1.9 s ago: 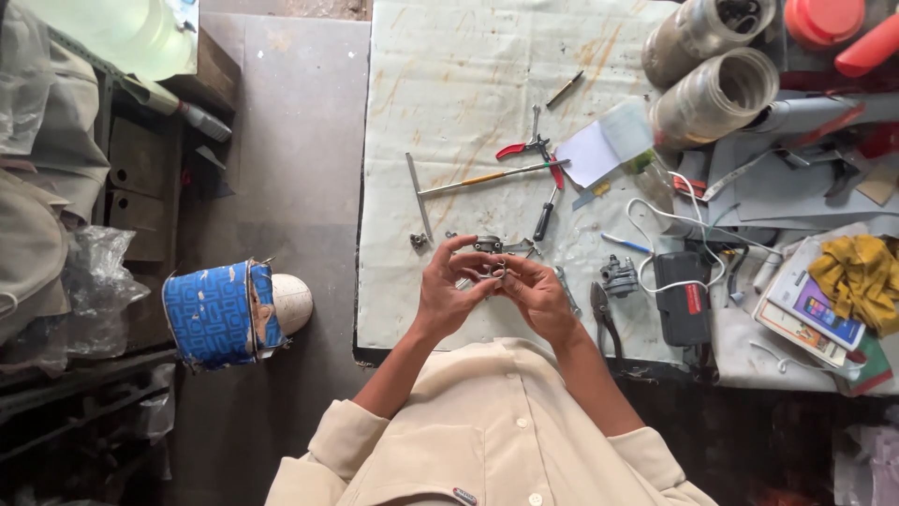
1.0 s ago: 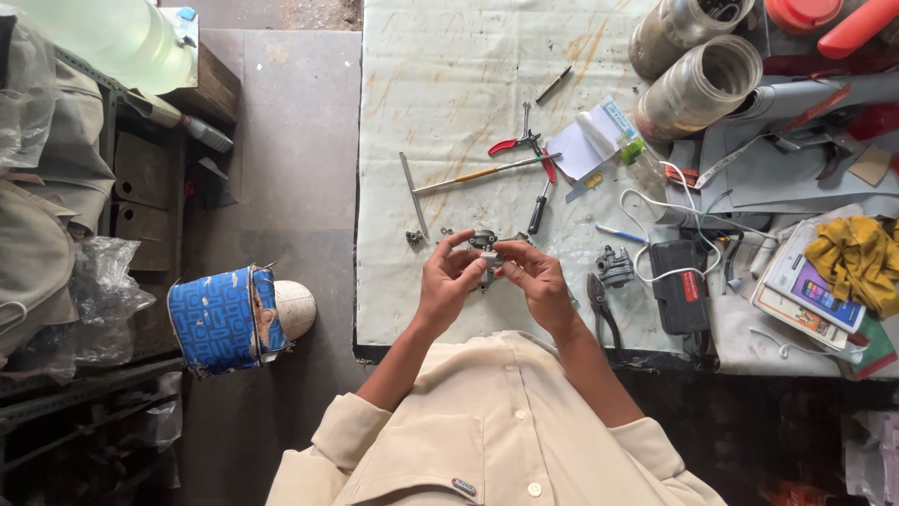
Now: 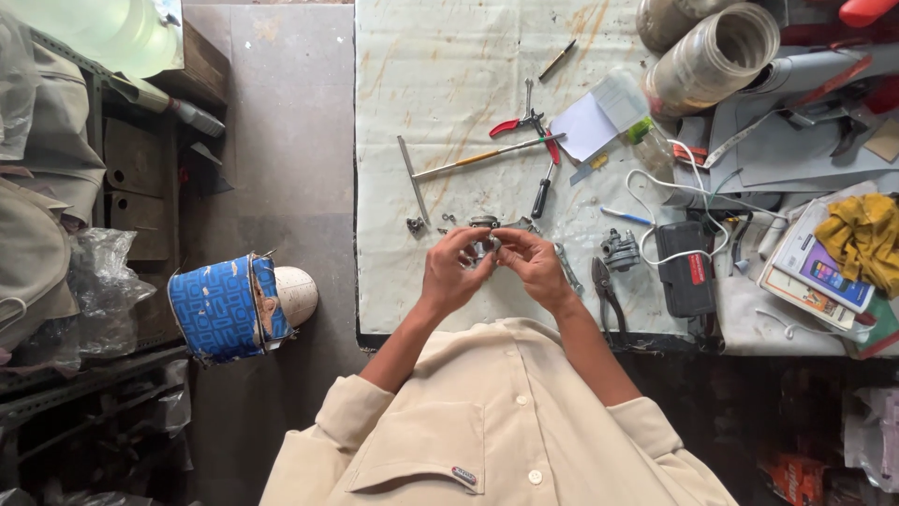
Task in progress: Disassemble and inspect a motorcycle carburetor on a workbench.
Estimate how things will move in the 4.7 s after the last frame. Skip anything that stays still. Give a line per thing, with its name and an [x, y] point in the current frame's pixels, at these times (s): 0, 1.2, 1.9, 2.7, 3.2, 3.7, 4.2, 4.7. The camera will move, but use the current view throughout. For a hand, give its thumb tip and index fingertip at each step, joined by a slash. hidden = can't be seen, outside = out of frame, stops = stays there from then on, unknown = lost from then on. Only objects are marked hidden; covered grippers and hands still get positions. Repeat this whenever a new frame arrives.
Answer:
grey metal carburetor body: [485, 236] [496, 245] [508, 214] [503, 223] [488, 242] [492, 251] [500, 259] [503, 278]
small silvery-white spring collar: [492, 243] [474, 249] [489, 236] [491, 240] hidden hidden hidden hidden
left hand: [493, 254]/[489, 230] [475, 253]/[469, 242] [480, 243]/[482, 240] [488, 243]/[486, 241] [495, 263]/[489, 240] [501, 261]/[488, 240] [503, 260]/[472, 239] [504, 275]/[491, 262]
right hand: [500, 252]/[494, 234] [486, 269]/[525, 244] [496, 244]/[538, 216] [492, 251]/[530, 220] [486, 268]/[499, 244] [486, 272]/[500, 253] [488, 282]/[501, 259] [498, 299]/[498, 279]

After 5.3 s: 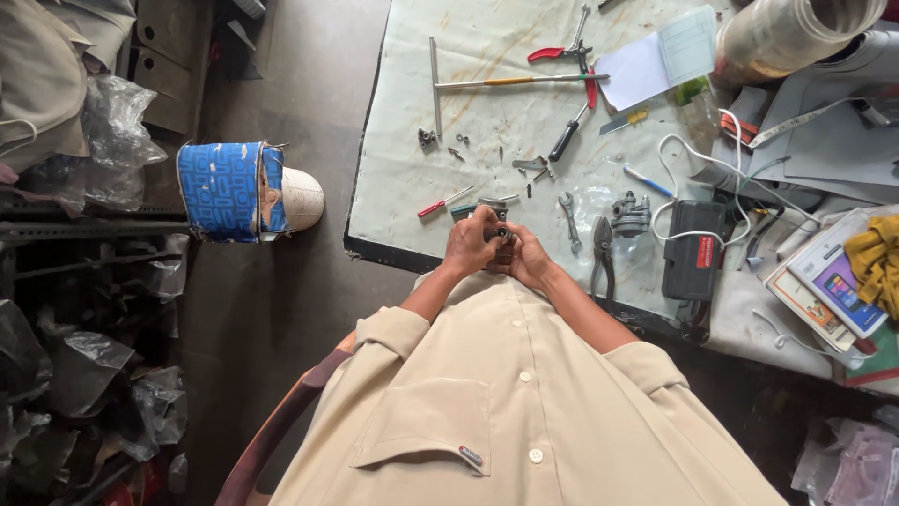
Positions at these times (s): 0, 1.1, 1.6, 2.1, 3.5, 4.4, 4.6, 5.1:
grey metal carburetor body: [496, 231] [497, 226] [498, 226] [494, 220] [483, 213] [484, 221] stops
small dark metal throttle lever: [426, 138] [426, 138] [426, 138] [426, 138] [426, 138] [426, 138] [427, 113] [438, 131]
left hand: [501, 237]/[492, 219] [502, 237]/[501, 222] [505, 237]/[504, 221] [505, 231]/[499, 220] [494, 233]/[500, 217] [416, 152]/[412, 129] [421, 151]/[424, 133] [445, 179]/[434, 159]
right hand: [510, 222]/[486, 236] [514, 228]/[495, 231] [513, 219]/[494, 226] [513, 218]/[492, 226] [504, 230]/[503, 231] stops

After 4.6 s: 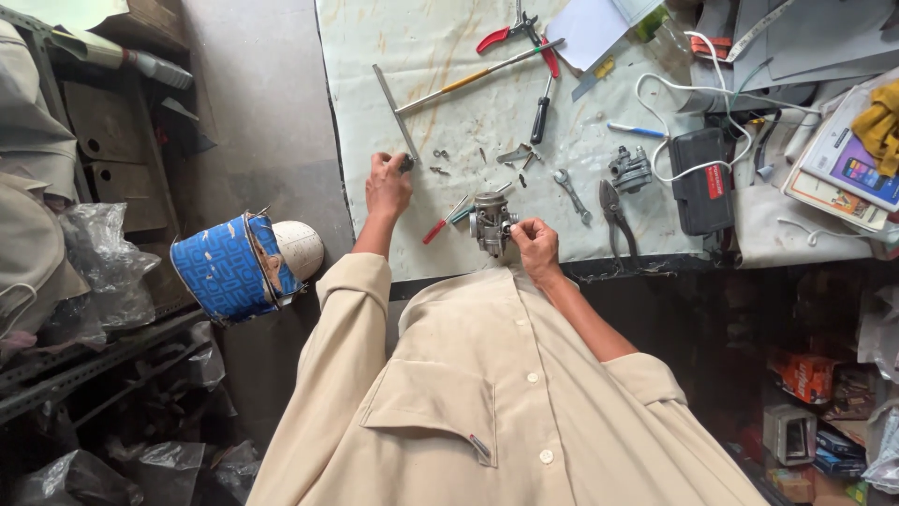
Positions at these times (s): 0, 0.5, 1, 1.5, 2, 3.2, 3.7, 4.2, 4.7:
small dark metal throttle lever: [406, 163] [427, 196] [456, 230] [488, 230] [498, 230] hidden hidden hidden hidden
left hand: [407, 175]/[404, 156] [441, 202]/[423, 187] [469, 227]/[455, 209] [491, 232]/[481, 210] [502, 242]/[489, 226] [502, 248]/[513, 223] stops

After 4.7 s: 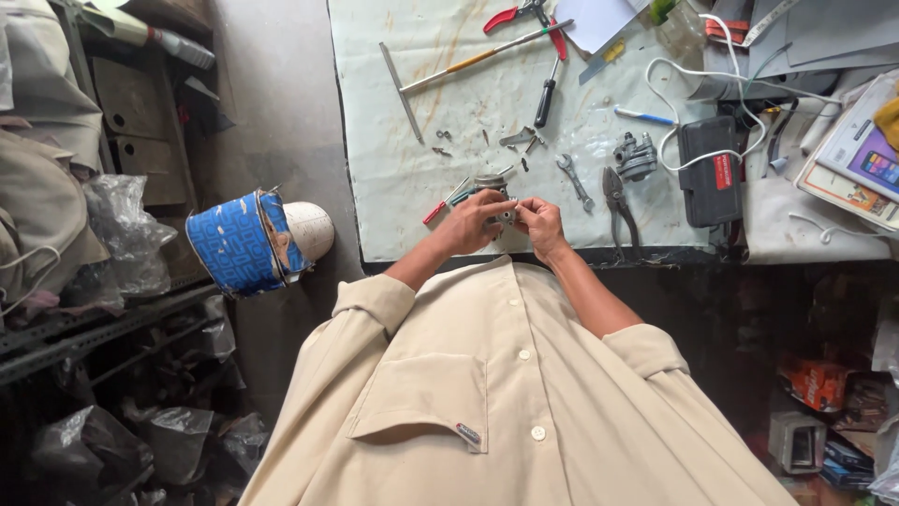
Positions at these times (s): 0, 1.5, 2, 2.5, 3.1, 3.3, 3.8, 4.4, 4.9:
left hand: [498, 229]/[517, 204] [494, 224]/[511, 198] [491, 219]/[501, 196] [494, 208]/[511, 196] [500, 202]/[509, 184] [495, 204]/[505, 184] [490, 202]/[502, 184] [490, 207]/[502, 187] [488, 206]/[494, 188]
right hand: [516, 205]/[514, 208] [510, 210]/[508, 201] [511, 212]/[508, 202] [516, 212]/[513, 197] [499, 217]/[517, 196] [501, 212]/[516, 189] [523, 210]/[518, 192] [523, 205]/[510, 192] [504, 206]/[503, 186]

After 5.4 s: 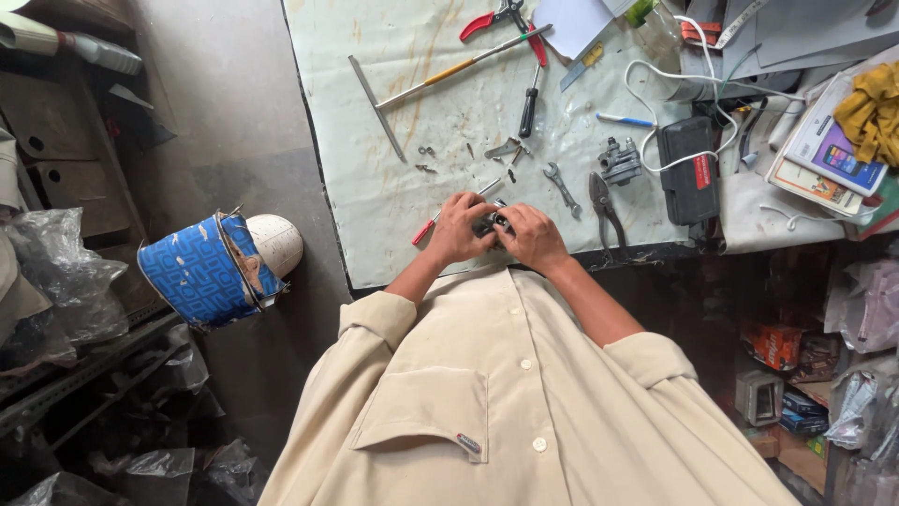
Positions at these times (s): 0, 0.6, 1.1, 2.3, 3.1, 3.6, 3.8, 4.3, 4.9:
grey metal carburetor body: [490, 224] [499, 220] [505, 220] [503, 232] stops
left hand: [492, 236]/[496, 211] [504, 224]/[507, 209] [511, 226]/[515, 212] [511, 237]/[508, 223] [508, 234]/[508, 220] stops
right hand: [498, 227]/[500, 211] [505, 220]/[515, 212] [513, 214]/[522, 215] [516, 214]/[515, 223] [534, 206]/[516, 212] [538, 213]/[522, 199] [536, 219]/[522, 197] [539, 214]/[520, 200] [541, 198]/[520, 195]

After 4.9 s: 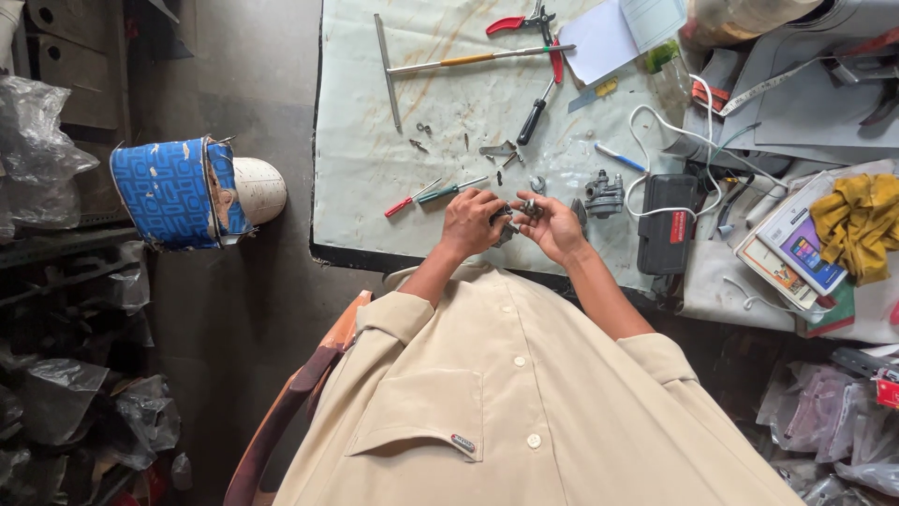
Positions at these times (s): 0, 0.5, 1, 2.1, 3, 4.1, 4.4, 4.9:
small dark metal throttle lever: [530, 208] [516, 209] [513, 210] hidden [512, 217] [513, 219] [512, 221] hidden
right hand: [540, 199]/[519, 193] [520, 211]/[513, 192] [520, 204]/[512, 196] [505, 220]/[509, 212] [498, 226]/[513, 204] [498, 228]/[512, 208] [498, 228]/[514, 207] [529, 222]/[532, 212]

